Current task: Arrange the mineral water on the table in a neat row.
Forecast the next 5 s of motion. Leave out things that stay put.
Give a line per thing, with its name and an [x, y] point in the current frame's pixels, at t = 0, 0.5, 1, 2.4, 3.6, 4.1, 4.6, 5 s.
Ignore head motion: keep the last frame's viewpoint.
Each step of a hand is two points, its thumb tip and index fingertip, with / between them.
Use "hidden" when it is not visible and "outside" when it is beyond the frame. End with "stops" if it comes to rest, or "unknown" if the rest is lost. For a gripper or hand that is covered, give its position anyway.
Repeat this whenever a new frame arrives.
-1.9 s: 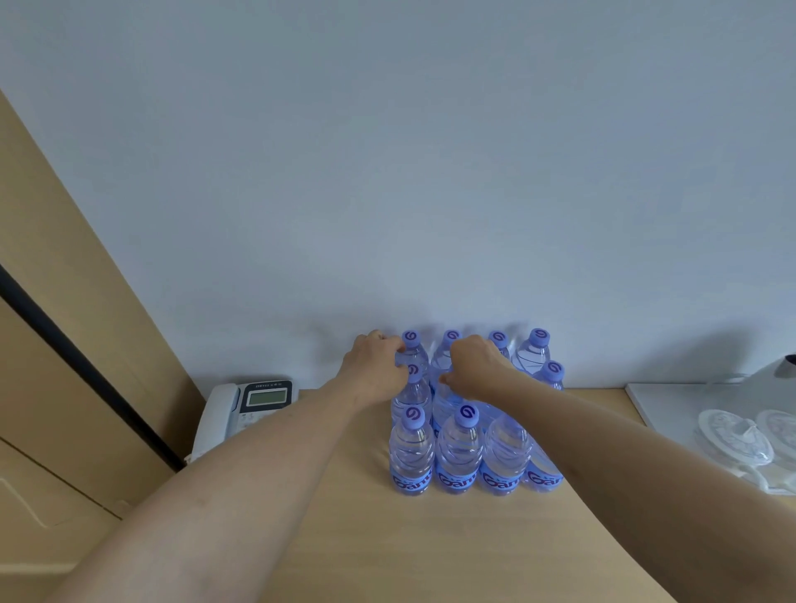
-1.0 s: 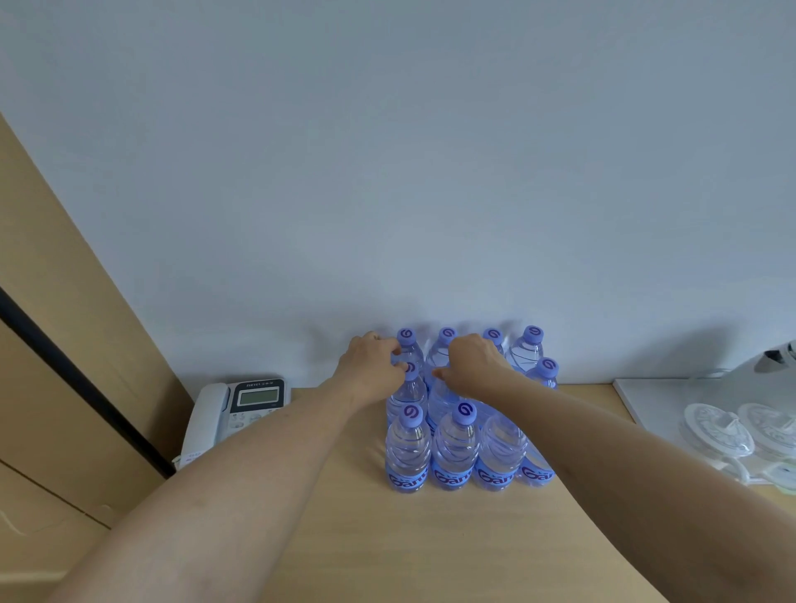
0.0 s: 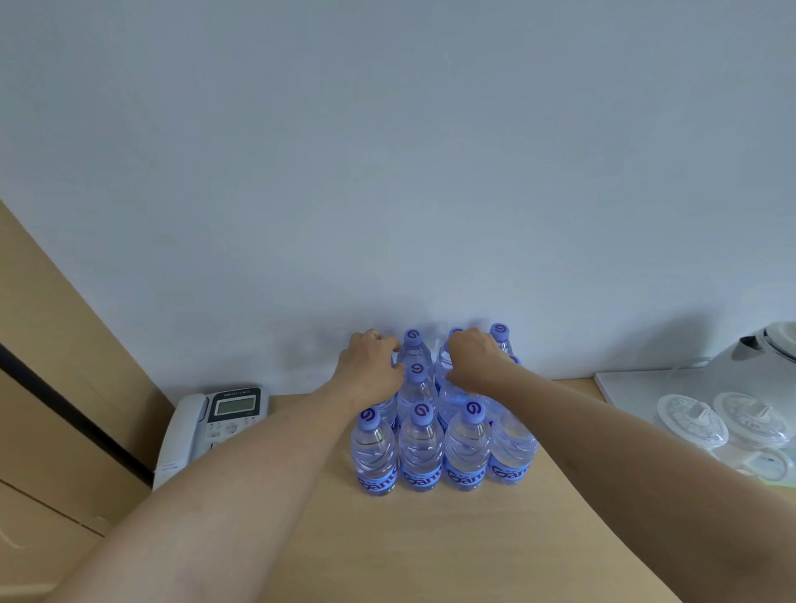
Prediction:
left hand: [397, 361]/[396, 346] [401, 359]/[405, 342] [408, 356]/[411, 339] [445, 351]/[441, 338] [435, 326]/[434, 316] stops
right hand: [465, 366]/[466, 363] [463, 373]/[472, 368] [445, 375]/[469, 365] [515, 362]/[499, 361] [505, 332]/[490, 329] [504, 334]/[499, 334] [506, 333]/[500, 337] [500, 335]/[503, 330]

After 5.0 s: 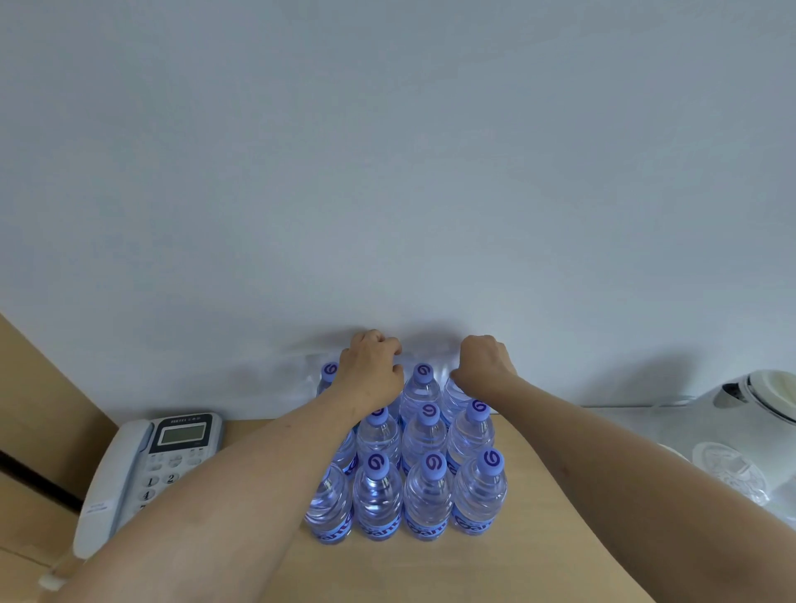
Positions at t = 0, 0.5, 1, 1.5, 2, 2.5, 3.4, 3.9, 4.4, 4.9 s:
left hand: [397, 359]/[397, 345] [394, 361]/[394, 346] [395, 358]/[395, 344] [404, 361]/[403, 347] [375, 367]/[375, 354] [369, 371]/[371, 355] [365, 371]/[365, 350] [360, 367]/[356, 346] [357, 362]/[352, 345] [354, 362]/[349, 347]
right hand: [470, 372]/[473, 368] [473, 377]/[475, 367] [455, 408]/[476, 397] [462, 423]/[468, 399] [406, 378]/[427, 371] [409, 378]/[426, 370] [426, 375]/[425, 367] [425, 372]/[421, 365] [417, 375]/[406, 361] [423, 374]/[417, 367]

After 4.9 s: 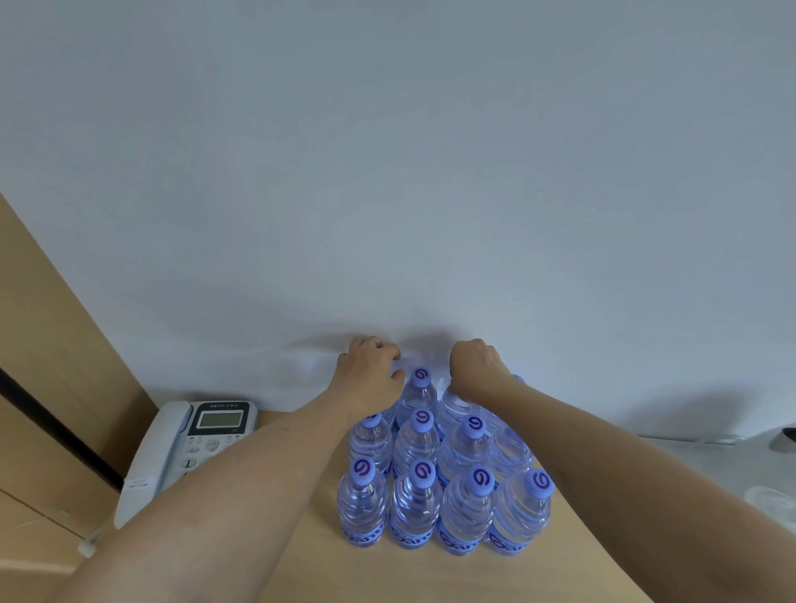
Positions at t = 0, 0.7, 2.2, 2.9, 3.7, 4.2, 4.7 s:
clear water bottle with purple cap: [458, 408] hidden hidden hidden [460, 383] stops
clear water bottle with purple cap: [419, 395] [412, 399] [408, 402] [409, 401] [399, 412] stops
clear water bottle with purple cap: [376, 390] [376, 390] [376, 390] [376, 390] [358, 397] stops
left hand: [401, 366]/[394, 350] [381, 365]/[376, 350] [375, 372]/[371, 354] [373, 370]/[369, 351] [334, 370]/[334, 350] [332, 370]/[333, 351] [326, 369]/[329, 350]
right hand: [468, 386]/[465, 378] [417, 380]/[424, 381] [427, 381]/[427, 384] [424, 381]/[419, 373] [371, 376]/[380, 375] [366, 379]/[378, 373] [378, 377]/[380, 373]

